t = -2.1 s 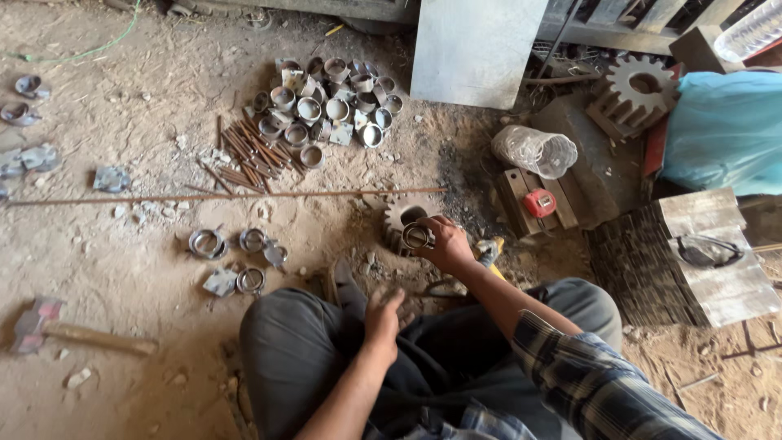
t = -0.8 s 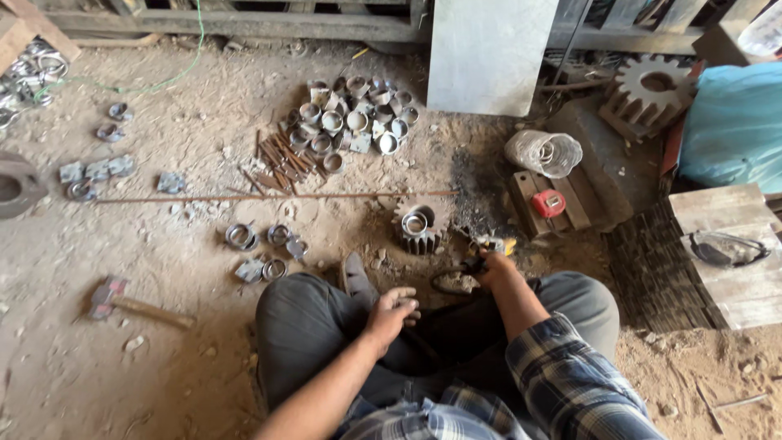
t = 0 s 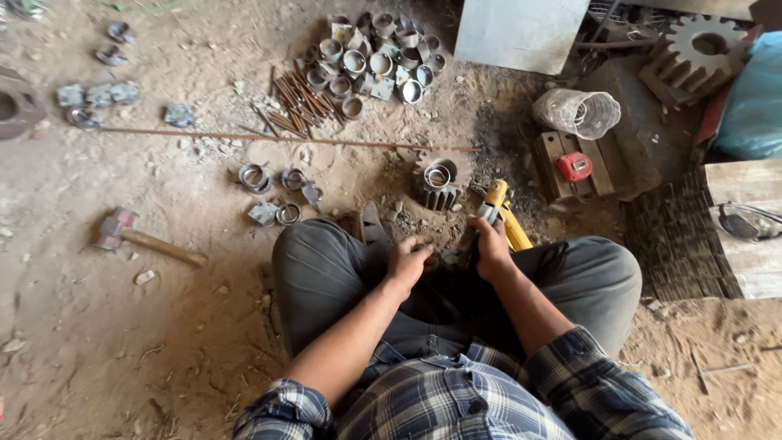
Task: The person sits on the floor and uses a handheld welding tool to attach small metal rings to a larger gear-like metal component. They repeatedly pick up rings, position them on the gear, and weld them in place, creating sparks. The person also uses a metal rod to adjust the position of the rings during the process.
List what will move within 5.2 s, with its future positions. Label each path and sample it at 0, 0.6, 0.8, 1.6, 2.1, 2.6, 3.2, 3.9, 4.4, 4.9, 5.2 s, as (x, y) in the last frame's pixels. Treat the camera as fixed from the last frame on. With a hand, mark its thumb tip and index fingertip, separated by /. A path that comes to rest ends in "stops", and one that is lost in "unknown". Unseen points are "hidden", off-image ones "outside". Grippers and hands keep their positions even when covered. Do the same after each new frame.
metal ring assembly with cross pin: (437, 177) (437, 177) (437, 177) (436, 179) (439, 177) (445, 176) (431, 193) (426, 197) (433, 179) (437, 180) (443, 180)
yellow welding electrode holder: (487, 210) (472, 199) (471, 198) (469, 197) (469, 196) (470, 197) (457, 212) (456, 217) (461, 200) stops
left hand: (431, 248)/(432, 243) (430, 229)/(427, 219) (428, 196)/(430, 190) (428, 178)/(427, 179) (432, 179)/(435, 177) (440, 189)/(436, 189) (448, 199)/(439, 197) (445, 190)/(435, 189) (429, 191)/(431, 184) (432, 190)/(426, 186) (431, 190)/(424, 187)
right hand: (473, 218)/(477, 218) (453, 206)/(464, 208) (451, 206)/(463, 208) (448, 206)/(462, 212) (448, 206)/(464, 211) (450, 210)/(466, 216) (454, 229)/(476, 236) (449, 229)/(462, 229) (440, 211)/(457, 217) (442, 209)/(450, 207) (442, 210)/(452, 211)

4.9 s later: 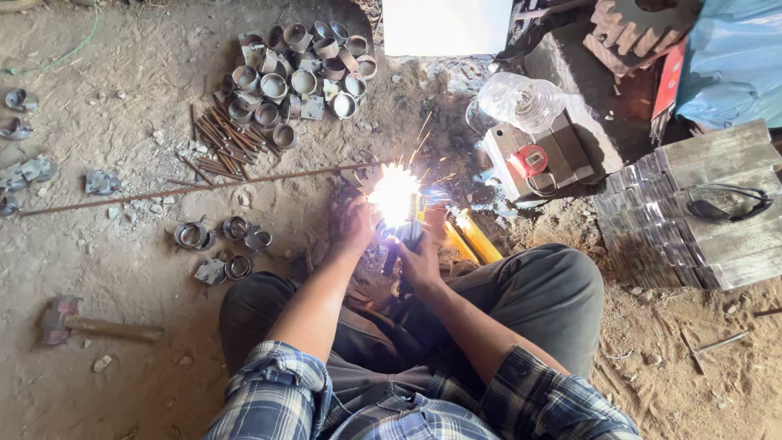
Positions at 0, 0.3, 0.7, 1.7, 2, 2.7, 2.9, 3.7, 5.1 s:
metal ring assembly with cross pin: (386, 203) (394, 201) (390, 212) (374, 213) (378, 217) (392, 206) (399, 224) (382, 203) (375, 212)
yellow welding electrode holder: (413, 222) (414, 222) (413, 225) (443, 220) (438, 220) (448, 215) (450, 217) (449, 217) (439, 218)
left hand: (382, 215)/(375, 210) (381, 214)/(374, 210) (380, 213)/(375, 209) (363, 219)/(367, 220) (370, 236)/(370, 229) (381, 233)/(376, 227) (378, 254)/(377, 250) (373, 220)/(365, 216) (371, 223)/(368, 227)
right hand: (391, 241)/(401, 234) (392, 240)/(404, 237) (391, 243)/(394, 248) (411, 235)/(405, 226) (414, 228)/(428, 235) (426, 219)/(433, 223) (429, 220)/(434, 224) (427, 221)/(433, 229) (416, 226)/(423, 229)

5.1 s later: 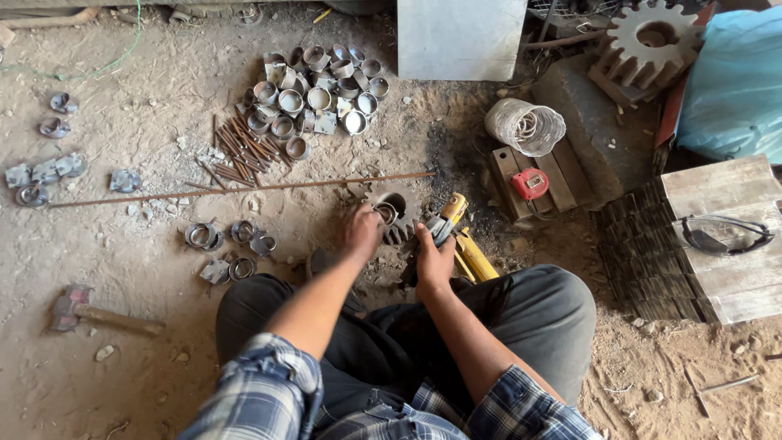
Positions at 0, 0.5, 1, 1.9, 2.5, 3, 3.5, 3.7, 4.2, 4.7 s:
metal ring assembly with cross pin: (385, 214) (386, 213) (383, 212) (385, 211) (385, 214) (385, 213) (387, 211) (390, 210) (389, 211) (380, 196)
yellow welding electrode holder: (446, 221) (425, 232) (416, 229) (416, 228) (410, 232) (412, 231) (440, 223) (438, 221) (442, 222) (452, 227)
left hand: (380, 224)/(378, 227) (367, 227)/(371, 228) (368, 233)/(378, 221) (370, 238)/(380, 224) (379, 242)/(381, 227) (374, 238)/(379, 228) (379, 237)/(385, 225) (378, 233)/(386, 221) (372, 219)/(381, 220) (360, 223)/(363, 222)
right hand: (423, 227)/(430, 232) (404, 241)/(416, 245) (394, 242)/(410, 244) (396, 242)/(410, 243) (395, 255)/(388, 237) (395, 245)/(390, 245) (420, 225)/(427, 226) (417, 227)/(425, 230) (420, 228)/(426, 232) (431, 228)/(435, 232)

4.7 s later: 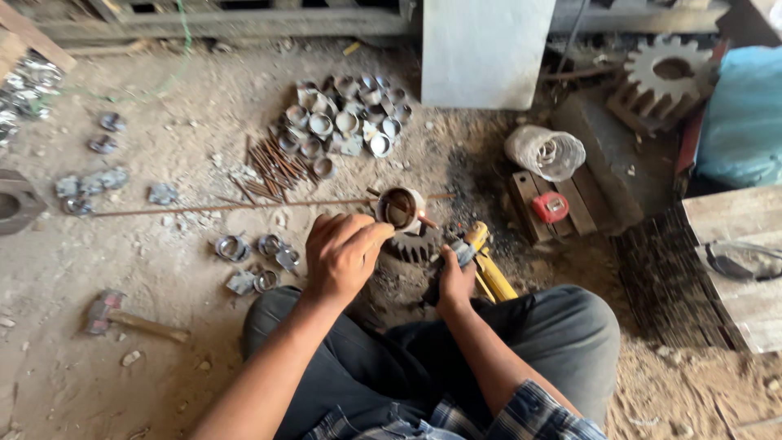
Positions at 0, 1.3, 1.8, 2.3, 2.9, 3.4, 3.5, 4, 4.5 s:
metal ring assembly with cross pin: (401, 209) (371, 244) (370, 251) (374, 228) (362, 273) (358, 274) (357, 271) (352, 272) (255, 258)
yellow welding electrode holder: (467, 247) (477, 253) (477, 253) (475, 253) (482, 254) (500, 259) (499, 258) (501, 271) (501, 271)
left hand: (382, 233)/(385, 232) (340, 309)/(328, 311) (342, 314)/(331, 316) (356, 263)/(346, 260) (353, 291)/(351, 290) (350, 291)/(346, 288) (348, 290)/(346, 288) (345, 287)/(340, 283) (279, 282)/(284, 285)
right hand: (447, 247)/(450, 251) (456, 259)/(463, 263) (456, 256)/(462, 259) (458, 253)/(458, 256) (467, 260)/(467, 264) (495, 239)/(499, 240) (490, 242)/(499, 242) (492, 243)/(516, 238) (481, 255)/(502, 243)

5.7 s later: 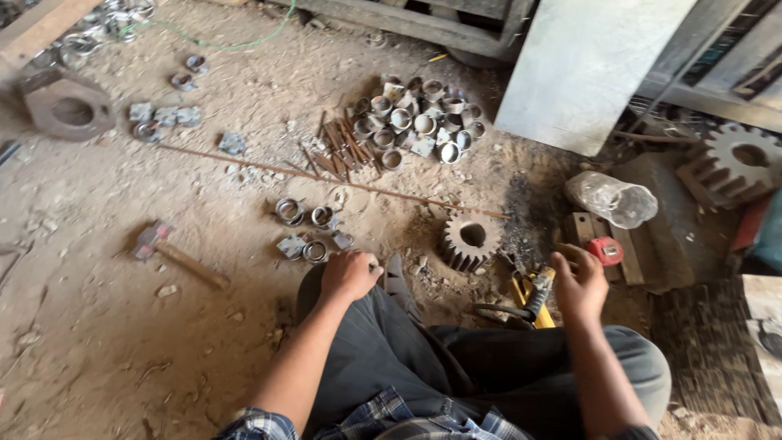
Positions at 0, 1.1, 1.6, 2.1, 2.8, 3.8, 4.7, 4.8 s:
metal ring with flat plate: (391, 160) (391, 160) (391, 160) (396, 152) (459, 202) (508, 246) (512, 273) (506, 278)
left hand: (381, 271)/(373, 270) (399, 243)/(396, 243) (402, 189)/(398, 188) (396, 158)/(393, 154) (445, 212)/(451, 210) (495, 249)/(496, 252) (454, 342)/(452, 332) (452, 356)/(445, 341)
right hand: (557, 256)/(564, 249) (546, 262)/(548, 260) (549, 266)/(554, 267) (554, 274)/(554, 275) (549, 259)/(553, 256) (517, 271)/(538, 240) (532, 278)/(510, 256) (510, 282)/(503, 264)

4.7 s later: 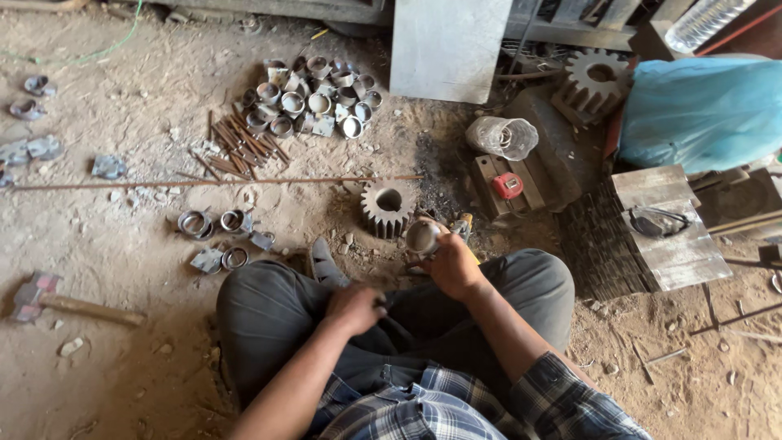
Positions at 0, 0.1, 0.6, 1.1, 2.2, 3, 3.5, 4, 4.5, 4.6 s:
metal ring with flat plate: (423, 236) (419, 242) (409, 183) (428, 203) (372, 210) (391, 237) (393, 240) (382, 261) stops
left hand: (384, 313)/(381, 304) (385, 327)/(377, 315) (389, 338)/(378, 325) (395, 328)/(390, 319) (400, 324)/(397, 314) (390, 278)/(381, 290) (380, 274)/(358, 245) (368, 262)/(371, 257) (370, 267)/(371, 265) (370, 268)/(371, 266)
right hand: (440, 237)/(419, 220) (423, 245)/(416, 229) (414, 195)/(418, 169) (417, 216)/(411, 202) (391, 221)/(378, 197) (399, 248)/(401, 225) (413, 235)/(387, 229) (398, 251)/(378, 256) (460, 193)/(457, 187) (490, 175)/(488, 173)

